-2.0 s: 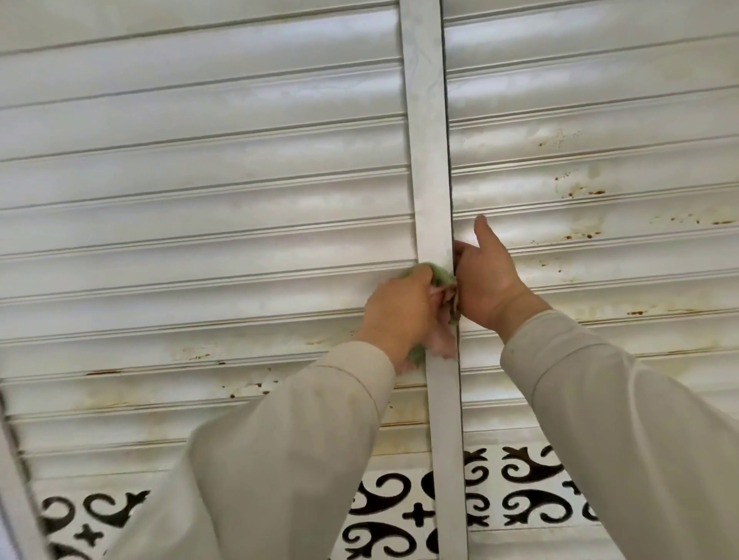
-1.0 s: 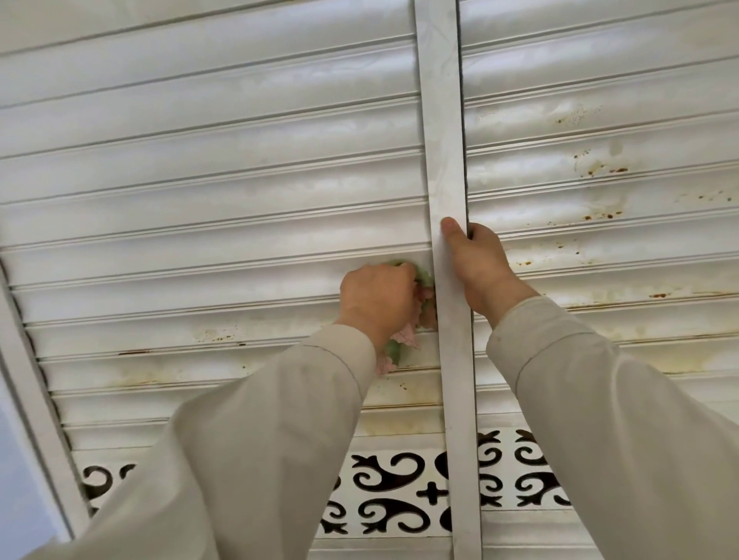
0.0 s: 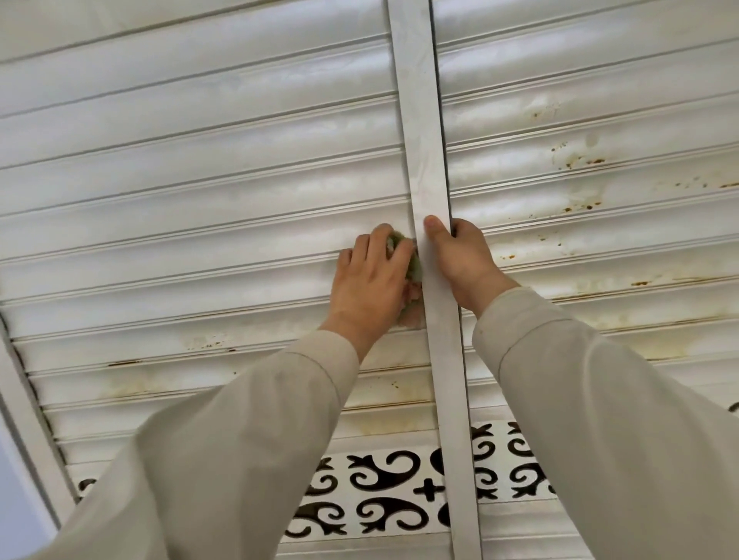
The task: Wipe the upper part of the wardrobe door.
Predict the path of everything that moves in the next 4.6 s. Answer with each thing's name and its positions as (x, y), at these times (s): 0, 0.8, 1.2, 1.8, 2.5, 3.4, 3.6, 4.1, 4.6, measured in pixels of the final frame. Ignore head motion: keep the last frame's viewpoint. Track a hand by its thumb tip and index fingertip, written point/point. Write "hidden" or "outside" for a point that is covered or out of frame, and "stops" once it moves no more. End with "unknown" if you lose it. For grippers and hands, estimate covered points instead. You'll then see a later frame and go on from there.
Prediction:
pink and green cleaning cloth: (410, 283) (371, 324) (317, 321) (370, 339) (357, 336) (376, 340) (300, 345) (231, 359) (96, 372)
left hand: (397, 294)/(400, 249) (366, 291)/(357, 288) (321, 290)/(315, 294) (380, 325)/(368, 312) (371, 308)/(363, 304) (382, 286)/(374, 287) (301, 293)/(297, 301) (230, 306)/(225, 316) (94, 322)/(88, 330)
right hand: (429, 214)/(427, 224) (432, 213)/(427, 228) (431, 215)/(427, 225) (430, 215)/(425, 229) (430, 217)/(426, 233) (431, 217)/(429, 238) (434, 216)/(428, 233) (362, 243)/(405, 224) (226, 255)/(252, 211)

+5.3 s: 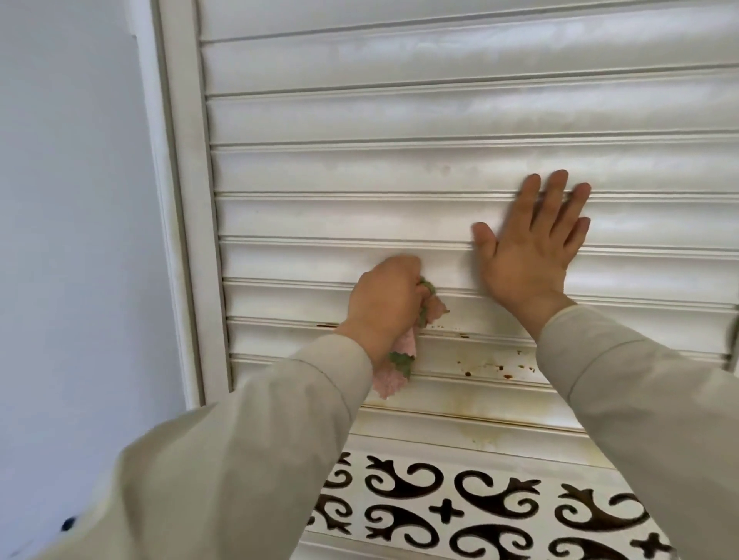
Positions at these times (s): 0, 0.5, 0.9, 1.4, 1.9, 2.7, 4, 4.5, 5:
pink and green cleaning cloth: (410, 338) (299, 331) (362, 324) (322, 333) (306, 359) (307, 351) (437, 366) (493, 370) (556, 373)
left hand: (415, 282)/(409, 287) (262, 299)/(257, 296) (400, 335)/(401, 320) (299, 312)/(289, 325) (294, 322)/(294, 333) (297, 324)/(295, 320) (413, 342)/(414, 337) unknown
right hand: (481, 221)/(537, 181) (464, 232)/(514, 193) (459, 235)/(507, 198) (457, 234)/(506, 197) (458, 234)/(506, 197) (458, 237)/(502, 199) (471, 255)/(500, 207) (709, 256)/outside outside

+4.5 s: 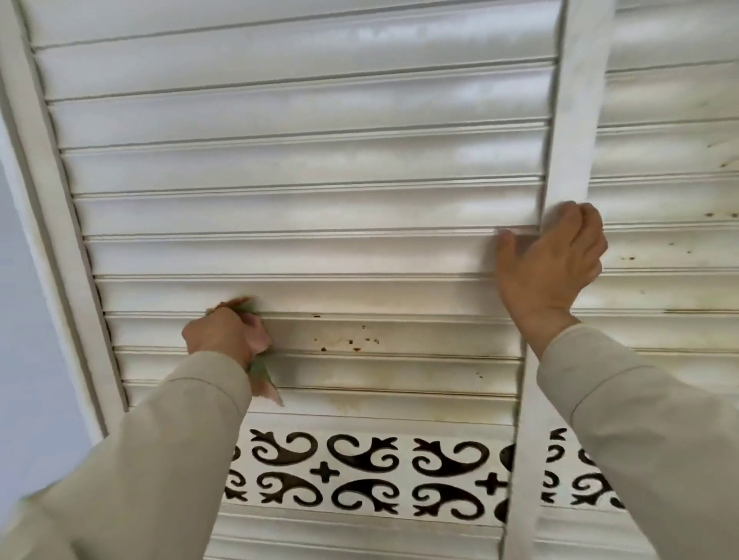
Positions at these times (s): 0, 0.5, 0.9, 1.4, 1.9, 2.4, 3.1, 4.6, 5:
pink and green cleaning cloth: (339, 344) (387, 344) (396, 342) (373, 304) (408, 310) (380, 300) (522, 355) (411, 359) (529, 368)
right hand: (503, 233)/(566, 211) (536, 234)/(564, 245) (536, 237)/(560, 249) (538, 235)/(562, 245) (536, 237)/(558, 245) (554, 237)/(562, 244) (572, 237)/(559, 239) (569, 239)/(557, 244) (567, 239)/(555, 246)

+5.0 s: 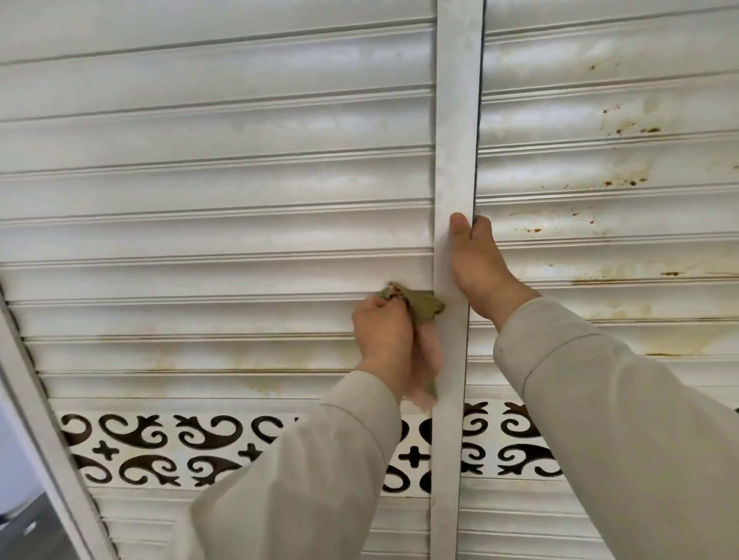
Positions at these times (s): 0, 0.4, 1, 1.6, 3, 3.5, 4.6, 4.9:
pink and green cleaning cloth: (424, 342) (445, 301) (375, 335) (438, 382) (434, 386) (350, 379) (350, 335) (294, 341)
left hand: (396, 303)/(399, 307) (432, 259)/(421, 280) (367, 313)/(354, 334) (411, 338)/(411, 338) (421, 337)/(416, 344) (334, 336)/(329, 334) (330, 306)/(330, 319) (264, 314)/(276, 317)

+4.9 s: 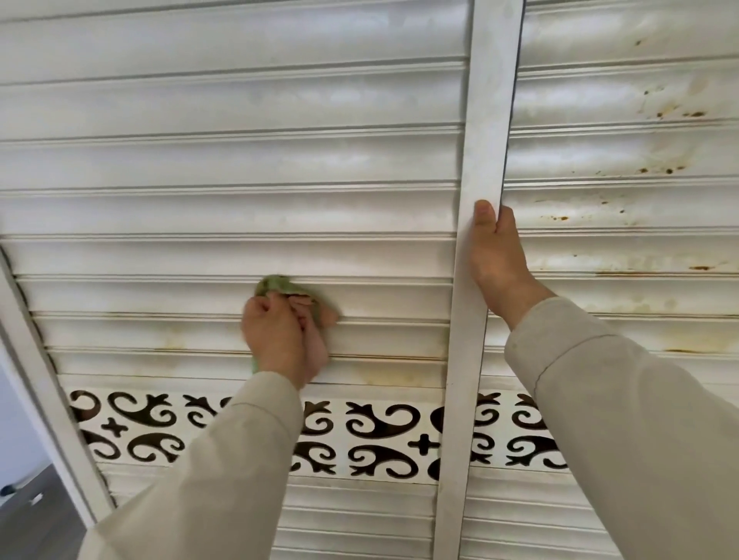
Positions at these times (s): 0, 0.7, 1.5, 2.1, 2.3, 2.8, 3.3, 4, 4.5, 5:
pink and green cleaning cloth: (307, 324) (299, 336) (259, 360) (275, 361) (223, 357) (75, 335) (138, 290) (159, 317) (103, 386) (186, 406)
left hand: (277, 296)/(289, 299) (263, 315)/(275, 312) (222, 327)/(229, 322) (248, 336)/(248, 325) (194, 332)/(197, 322) (55, 334)/(60, 322) (145, 270)/(124, 286) (160, 295)/(148, 316) (66, 349)/(93, 359) (127, 362)/(139, 360)
right hand: (486, 201)/(479, 204) (467, 225)/(486, 238) (310, 216)/(313, 233) (261, 218)/(270, 232) (192, 213)/(204, 226) (161, 216)/(167, 227) (171, 218)/(174, 229) (164, 217)/(168, 228) stops

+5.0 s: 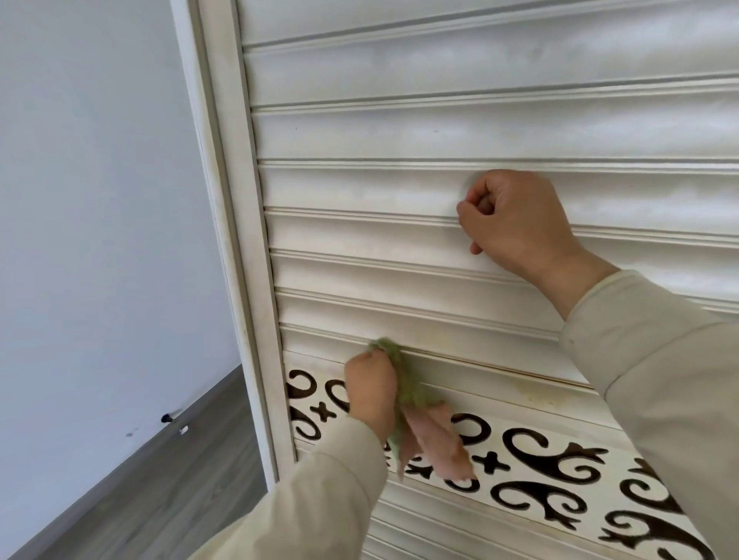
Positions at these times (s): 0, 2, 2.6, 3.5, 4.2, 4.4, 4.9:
pink and green cleaning cloth: (420, 416) (489, 424) (515, 410) (518, 447) (663, 492) (578, 461) outside
left hand: (361, 355)/(364, 352) (430, 342)/(466, 367) (498, 364)/(490, 376) (516, 392)/(499, 394) (594, 401)/(604, 397) (622, 415)/(654, 429) outside
right hand: (465, 201)/(468, 213) (466, 217)/(466, 219) (469, 233)/(463, 223) outside outside outside outside

